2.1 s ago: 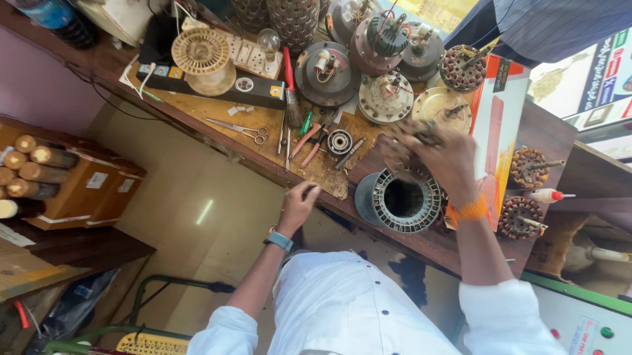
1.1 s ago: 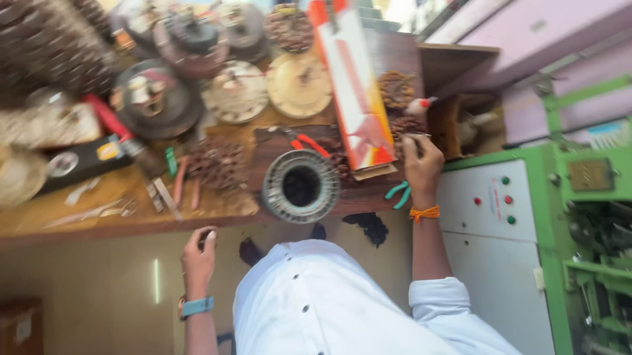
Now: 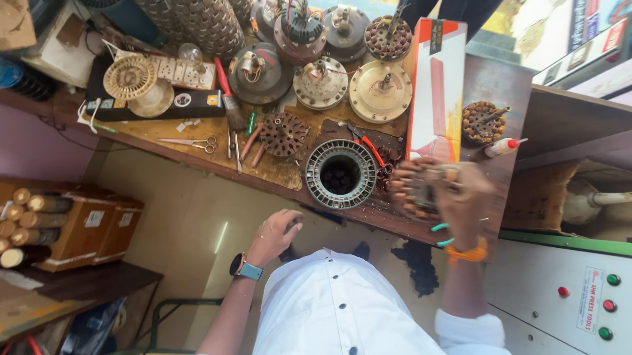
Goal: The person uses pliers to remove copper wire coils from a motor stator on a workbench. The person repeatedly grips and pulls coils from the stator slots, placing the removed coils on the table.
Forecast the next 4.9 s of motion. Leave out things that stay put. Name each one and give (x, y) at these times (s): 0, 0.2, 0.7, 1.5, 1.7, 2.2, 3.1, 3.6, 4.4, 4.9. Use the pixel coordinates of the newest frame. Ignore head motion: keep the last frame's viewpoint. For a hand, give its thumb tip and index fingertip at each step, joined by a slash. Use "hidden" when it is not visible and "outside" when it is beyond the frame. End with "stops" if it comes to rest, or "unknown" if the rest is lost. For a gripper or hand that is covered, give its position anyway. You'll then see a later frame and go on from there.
copper-wound motor stator: (421, 187) (357, 174) (342, 172) (338, 164) (335, 162) (340, 167) (338, 171) (340, 172) (338, 167) (331, 165)
left hand: (296, 226)/(297, 218) (283, 219)/(284, 211) (313, 210)/(315, 199) (332, 197)/(338, 166) (333, 198)/(336, 172) (340, 202)/(344, 165) (339, 212)/(340, 176) (337, 209)/(340, 182) (361, 197)/(352, 172) (349, 201)/(342, 188)
right hand: (434, 171)/(443, 172) (367, 160)/(374, 159) (411, 186)/(407, 185) (345, 193)/(346, 173) (342, 189)/(346, 175) (349, 173)/(349, 169) (355, 171)/(352, 178) (350, 180)/(346, 181) (373, 155)/(369, 151) (349, 144)/(344, 142)

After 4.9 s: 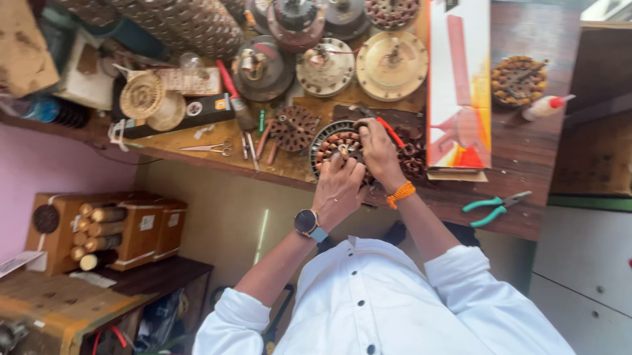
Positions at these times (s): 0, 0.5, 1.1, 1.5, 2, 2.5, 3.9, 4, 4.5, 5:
copper-wound motor stator: (344, 155) (342, 156) (349, 154) (353, 158) (360, 161) (361, 159) (354, 155) (355, 150) (352, 150) (357, 155)
left hand: (367, 190)/(358, 177) (356, 183)/(350, 181) (337, 184)/(328, 151) (345, 189)/(339, 161) (361, 201)/(363, 167) (364, 198)/(365, 165) (345, 154)/(343, 135) (343, 165)/(339, 142) (347, 160)/(329, 132) (356, 153)/(363, 142)
right hand: (363, 128)/(358, 126) (361, 125)/(358, 122) (339, 191)/(344, 167) (368, 167)/(367, 163) (374, 163)/(370, 168) (377, 167)/(371, 177) (378, 169)/(369, 154) (375, 169)/(368, 153) (360, 184)/(366, 170) (364, 167)/(366, 157)

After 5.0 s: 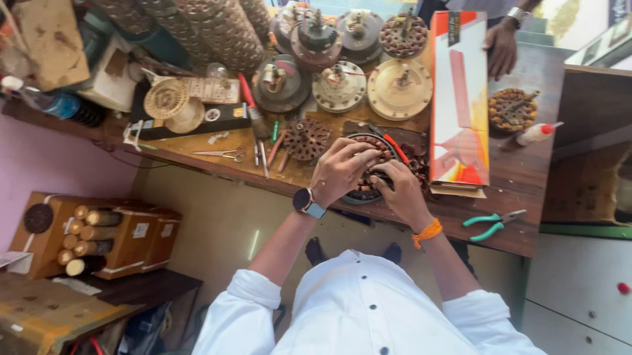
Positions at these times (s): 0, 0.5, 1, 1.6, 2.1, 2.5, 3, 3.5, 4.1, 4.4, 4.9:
strand of copper wire: hidden hidden hidden hidden hidden hidden (381, 198) (458, 188) (458, 197) (397, 243) hidden
left hand: (368, 162)/(375, 151) (352, 159)/(354, 149) (376, 212)/(373, 172) (369, 200)/(373, 176) (366, 200)/(376, 179) (365, 200)/(374, 177) (365, 202)/(377, 183) (358, 178)/(344, 150) (329, 121)/(342, 118) (407, 236)/(418, 227) (343, 260)/(348, 255)
right hand: (372, 178)/(375, 168) (372, 173)/(372, 169) (379, 173)/(382, 175) (377, 181)/(380, 185) (387, 185)/(390, 196) (389, 191)/(392, 201) (388, 209)/(397, 213) (486, 229)/(473, 221) (491, 220)/(473, 223) (430, 239)/(422, 244) (431, 264)/(423, 265)

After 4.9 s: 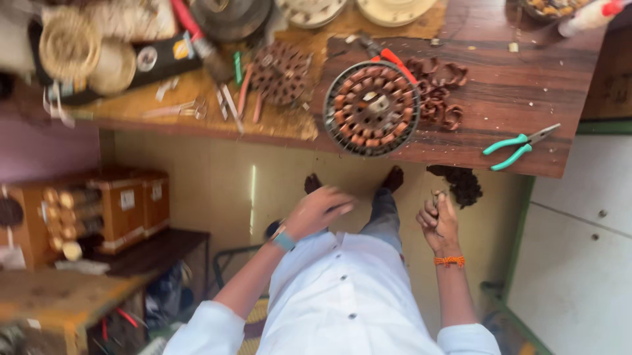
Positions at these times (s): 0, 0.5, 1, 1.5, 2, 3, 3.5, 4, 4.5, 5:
copper-wound motor stator: (372, 107) (372, 107) (372, 107) (372, 107) (372, 107) (374, 107) (369, 104) (369, 104) (369, 104) (356, 102)
red-handled cutting pliers: (387, 56) (387, 56) (387, 56) (373, 54) (386, 36) (472, 123) (470, 140) (435, 133) (390, 152) (385, 146)
left hand: (348, 210)/(353, 202) (207, 243)/(207, 230) (298, 193)/(300, 183) (308, 208)/(305, 196) (328, 203)/(325, 190) (384, 96)/(367, 89) (398, 145)/(401, 136) (407, 140)/(403, 164) (323, 95)/(316, 87) (347, 39)/(335, 49)
right hand: (441, 193)/(433, 196) (378, 154)/(374, 149) (528, 188)/(525, 180) (380, 43)/(379, 34) (394, 21)/(382, 5) (483, 106)/(473, 105) (479, 134)/(464, 134) (450, 140)/(449, 120) (409, 159)/(397, 146) (404, 151)/(388, 148)

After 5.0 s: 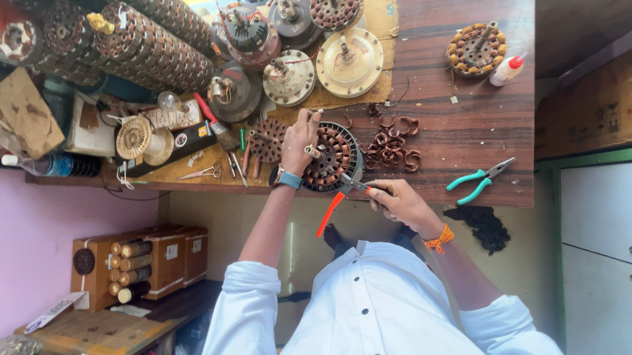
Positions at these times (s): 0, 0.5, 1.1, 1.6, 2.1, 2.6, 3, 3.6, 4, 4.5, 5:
copper-wound motor stator: (327, 156) (329, 158) (338, 153) (332, 149) (328, 145) (328, 145) (337, 140) (337, 132) (321, 140) stops
red-handled cutting pliers: (348, 188) (353, 195) (361, 183) (364, 180) (379, 180) (367, 183) (368, 185) (384, 170) (419, 166) (403, 163) (366, 176)
left hand: (316, 111)/(313, 118) (323, 117)/(320, 127) (339, 113)/(338, 113) (316, 116)/(312, 128) (376, 225)/(373, 236) (333, 200)/(334, 204) (302, 115)/(309, 118) (315, 94)/(320, 100) (372, 186)/(390, 194) (384, 172)/(400, 185) (332, 173)/(325, 153)
right hand: (373, 193)/(362, 191) (369, 189)/(369, 184) (374, 183)/(368, 169) (380, 188)/(373, 175) (379, 189)/(373, 173) (365, 196)/(351, 208) (360, 205)/(363, 210) (380, 182)/(382, 180) (419, 178)/(414, 167) (402, 172)/(403, 154) (382, 186)/(377, 176)

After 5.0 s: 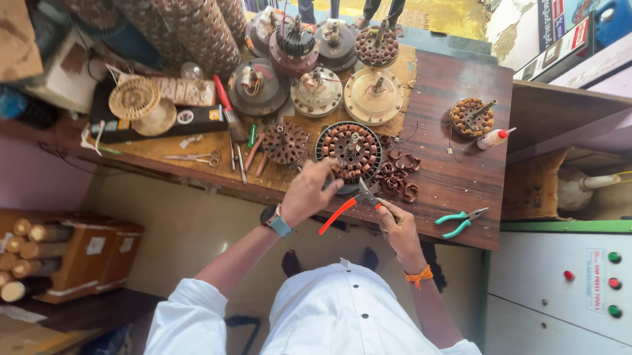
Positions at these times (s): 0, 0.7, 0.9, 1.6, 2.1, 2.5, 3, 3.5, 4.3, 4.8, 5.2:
red-handled cutting pliers: (359, 199) (351, 196) (349, 197) (350, 187) (354, 194) (350, 197) (351, 199) (362, 191) (375, 185) (356, 190) (352, 182)
left hand: (344, 186)/(338, 167) (368, 144)/(367, 136) (367, 145)/(367, 137) (361, 134)/(359, 119) (329, 226)/(327, 235) (337, 233)/(327, 241) (330, 234)/(327, 232) (335, 235)/(332, 229) (374, 190)/(382, 197) (333, 167)/(326, 156) (353, 143)/(347, 115)
right hand: (381, 209)/(374, 200) (369, 203)/(365, 202) (364, 200)/(362, 198) (366, 189)/(364, 181) (366, 199)/(360, 196) (355, 201)/(331, 210) (348, 211)/(341, 216) (360, 200)/(363, 196) (385, 191)/(382, 176) (374, 194)/(368, 187) (368, 186)/(363, 194)

